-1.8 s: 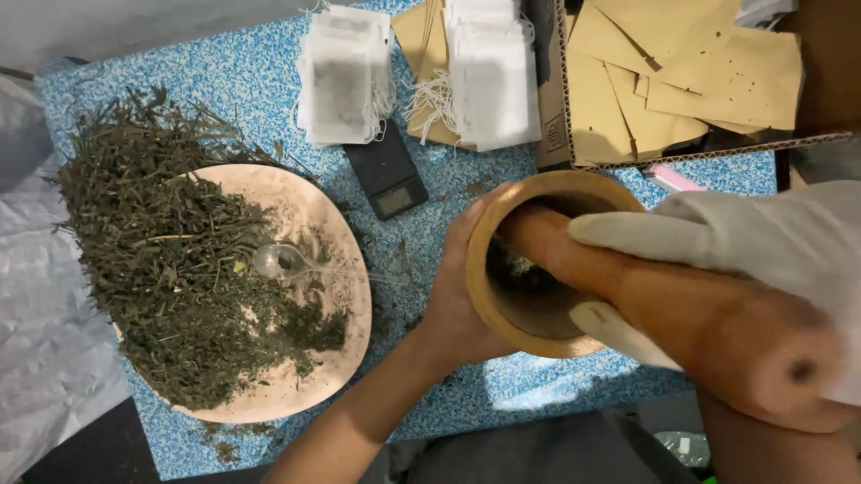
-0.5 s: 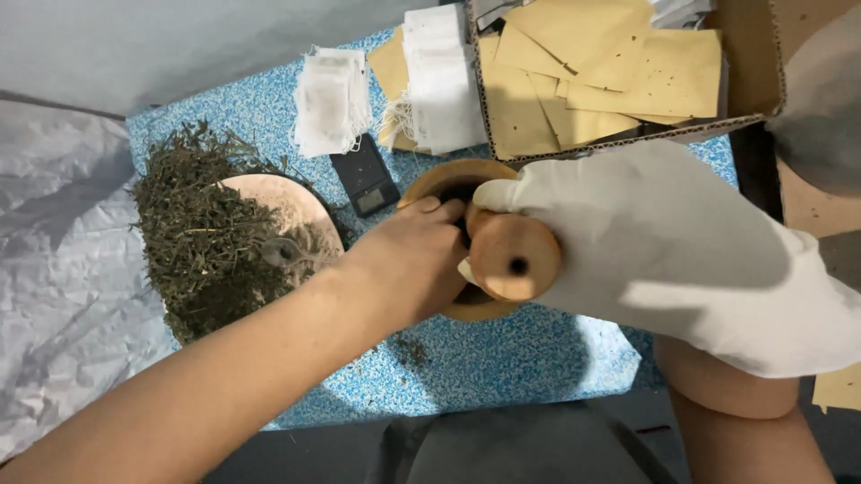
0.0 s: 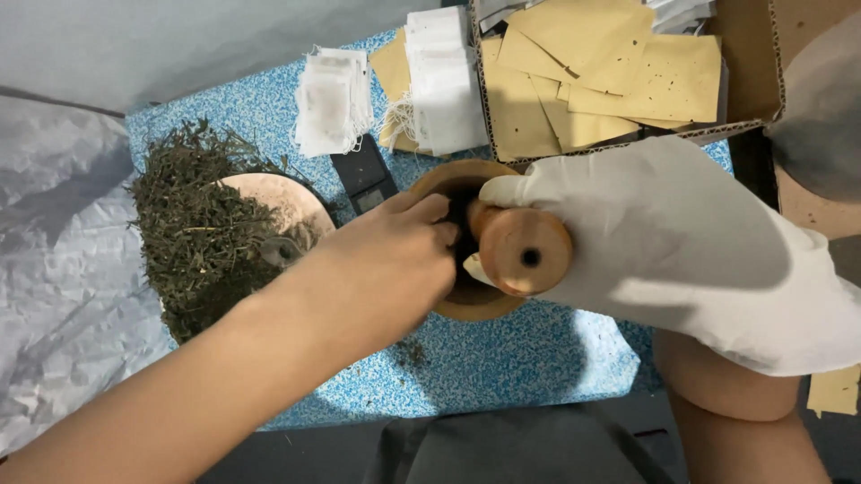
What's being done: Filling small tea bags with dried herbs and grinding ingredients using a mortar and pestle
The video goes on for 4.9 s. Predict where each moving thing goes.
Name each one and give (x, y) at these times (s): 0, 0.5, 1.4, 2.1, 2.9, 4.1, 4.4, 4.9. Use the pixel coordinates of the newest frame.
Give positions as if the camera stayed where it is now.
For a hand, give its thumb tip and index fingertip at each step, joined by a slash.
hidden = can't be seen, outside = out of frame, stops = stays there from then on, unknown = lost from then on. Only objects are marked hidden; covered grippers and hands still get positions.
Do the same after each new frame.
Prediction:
wooden pestle: (511, 242) (518, 236) (532, 221) (546, 209) (505, 243) (557, 221) (556, 228) (540, 236)
left hand: (409, 268)/(416, 264) (440, 255)/(431, 258) (452, 252)/(451, 249) (443, 253)/(460, 234) (315, 285)/(293, 231) (520, 287)/(426, 180) (529, 290)/(448, 181) (517, 293)/(426, 178)
right hand: (615, 260)/(592, 236) (630, 263)/(602, 241) (510, 252)/(538, 198) (531, 248)/(536, 202) (541, 285)/(528, 203) (572, 237)/(545, 193) (567, 242)/(534, 196) (549, 243)/(534, 187)

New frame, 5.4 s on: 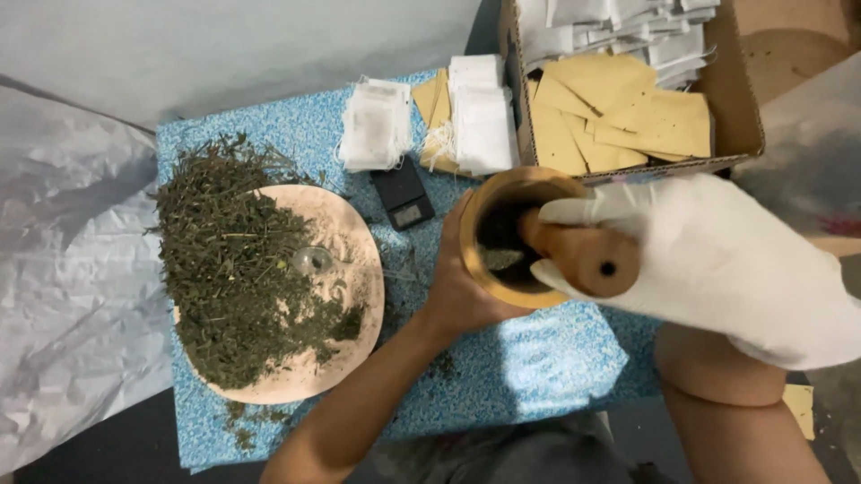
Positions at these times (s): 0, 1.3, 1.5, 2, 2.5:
wooden pestle: (581, 250) (590, 233) (576, 225) (567, 235) (575, 242)
right hand: (707, 210)/(668, 183) (565, 259)/(576, 203) (575, 239)/(559, 198) (598, 257)/(562, 194) (583, 273)/(529, 231)

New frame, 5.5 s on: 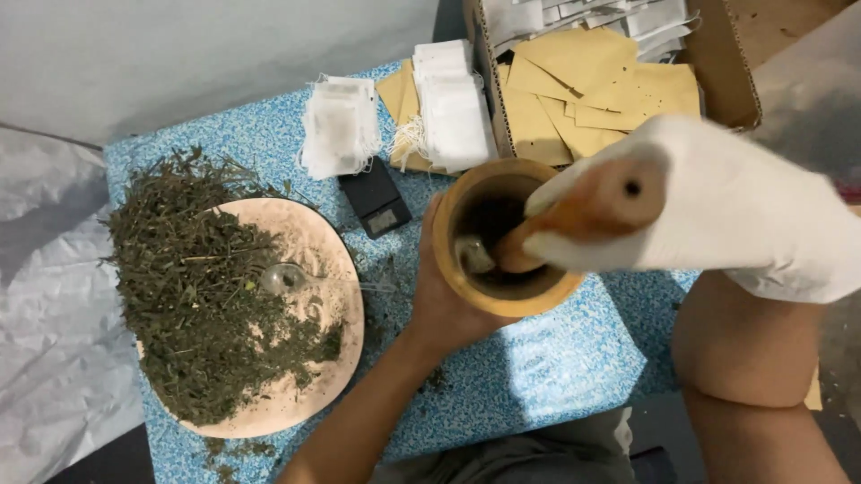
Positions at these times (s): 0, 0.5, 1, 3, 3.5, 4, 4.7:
wooden pestle: (584, 212) (569, 247) (585, 247) (582, 262) (549, 244) (573, 269) (613, 254)
left hand: (549, 288)/(494, 184) (544, 298)/(473, 183) (531, 306)/(439, 189) (541, 304)/(465, 190) (534, 307)/(442, 190) (533, 308)/(448, 193) (543, 297)/(474, 185)
right hand: (575, 261)/(537, 220) (630, 225)/(576, 190) (686, 209)/(642, 152) (631, 242)/(591, 196) (599, 237)/(566, 179) (551, 312)/(494, 237) (583, 237)/(596, 226)

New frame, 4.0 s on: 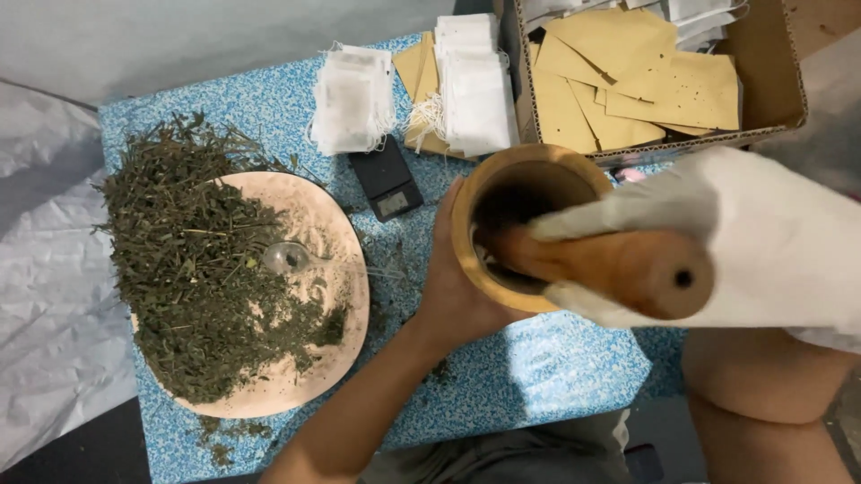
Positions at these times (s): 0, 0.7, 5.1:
wooden pestle: (605, 263) (650, 250) (620, 249)
left hand: (555, 301)/(476, 176) (568, 291)/(506, 169) (559, 303)/(487, 184)
right hand: (578, 307)/(523, 225) (619, 230)/(634, 218) (596, 282)/(566, 220)

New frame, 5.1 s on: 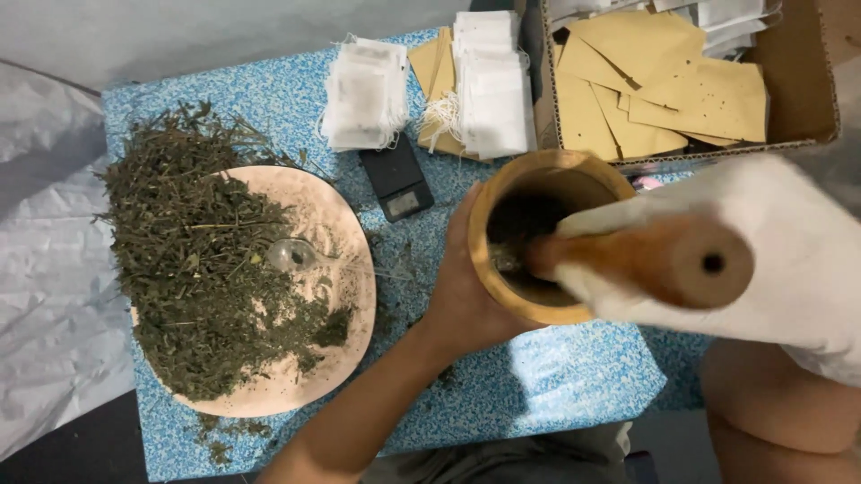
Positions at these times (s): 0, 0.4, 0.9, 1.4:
wooden pestle: (643, 258) (642, 225) (624, 255) (643, 239)
left hand: (575, 311)/(509, 186) (582, 311)/(526, 184) (584, 312)/(506, 185) (569, 317)/(497, 187)
right hand: (616, 291)/(588, 226) (589, 276)/(588, 208) (617, 296)/(587, 216) (625, 280)/(596, 203)

